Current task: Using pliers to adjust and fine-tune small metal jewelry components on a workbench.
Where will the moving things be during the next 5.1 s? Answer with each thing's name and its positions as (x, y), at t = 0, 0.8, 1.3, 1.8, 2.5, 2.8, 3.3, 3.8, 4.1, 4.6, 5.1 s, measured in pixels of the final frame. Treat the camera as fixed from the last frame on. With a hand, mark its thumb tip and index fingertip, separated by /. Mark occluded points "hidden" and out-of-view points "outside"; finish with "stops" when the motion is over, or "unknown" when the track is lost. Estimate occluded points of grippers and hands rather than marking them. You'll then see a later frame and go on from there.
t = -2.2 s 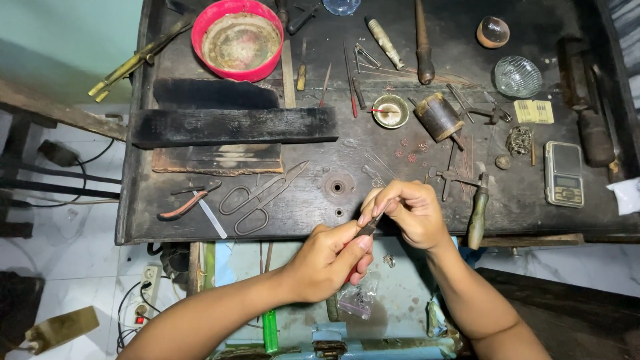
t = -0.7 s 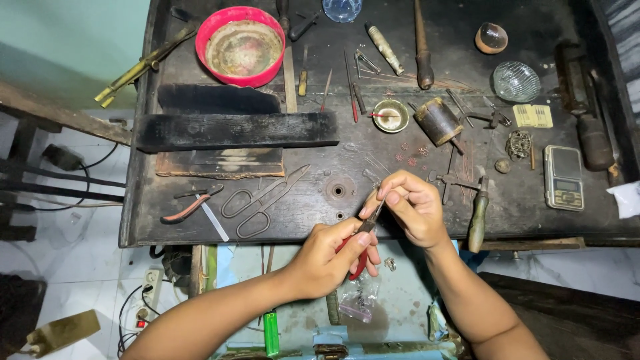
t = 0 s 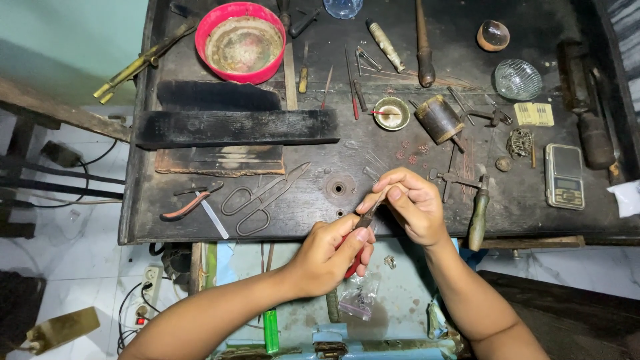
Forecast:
small metal wire jewelry piece: (385, 194) (383, 207) (384, 200) (384, 198) (380, 210) (381, 209) (381, 200) stops
left hand: (366, 233)/(370, 246) (369, 238)/(365, 252) (368, 237)/(372, 249) (368, 235)/(369, 250) (366, 237)/(362, 257) (367, 237)/(364, 258) (366, 237)/(363, 255) (368, 236)/(372, 253) (367, 236)/(369, 251) stops
right hand: (390, 192)/(377, 191) (386, 199)/(382, 204) (390, 191)/(383, 196) (389, 193)/(382, 197) (381, 209)/(384, 206) (381, 211)/(384, 207) (392, 196)/(382, 194) (389, 193)/(382, 197) stops

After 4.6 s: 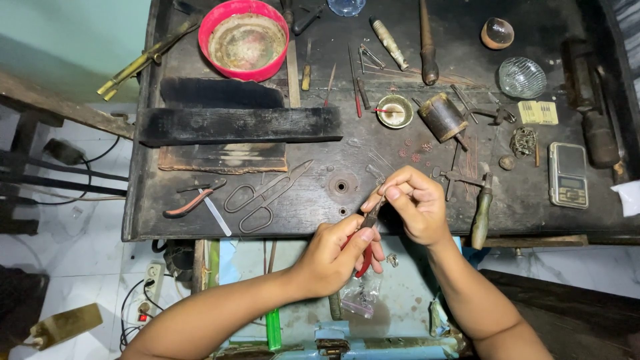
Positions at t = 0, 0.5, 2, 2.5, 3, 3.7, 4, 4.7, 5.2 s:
red-handled pliers: (364, 235) (362, 235) (364, 232) (364, 235) (361, 232) (362, 229) (362, 233) (317, 200) (322, 210)
small metal wire jewelry piece: (384, 198) (383, 199) (383, 195) (386, 197) (383, 196) (381, 198) (388, 195) (388, 177) (373, 191)
left hand: (371, 232)/(375, 247) (369, 231)/(370, 247) (369, 229)/(373, 244) (371, 233)/(374, 246) (370, 232)/(366, 251) (369, 229)/(364, 250) (370, 228)/(375, 246) (324, 210)/(315, 196) (349, 196)/(351, 181)
right hand: (390, 190)/(383, 194) (389, 189)/(381, 194) (388, 188)/(380, 192) (392, 190)/(384, 194) (389, 195)/(382, 191) (386, 196)/(385, 192) (391, 190)/(391, 181) (394, 177)/(394, 156) (379, 189)/(387, 155)

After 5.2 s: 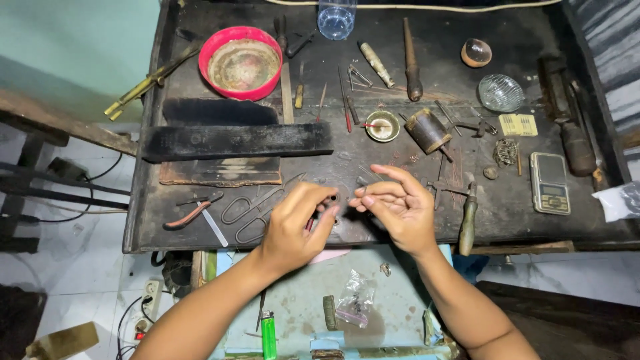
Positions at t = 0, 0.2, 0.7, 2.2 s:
small metal wire jewelry piece: (360, 200) (352, 203) (341, 206) hidden
left hand: (336, 205)/(337, 190) (337, 207)/(338, 188) (336, 205)/(339, 202) (310, 185)/(310, 185)
right hand: (366, 198)/(373, 166) (358, 204)/(364, 168) (348, 208)/(349, 175) (361, 99)/(356, 105)

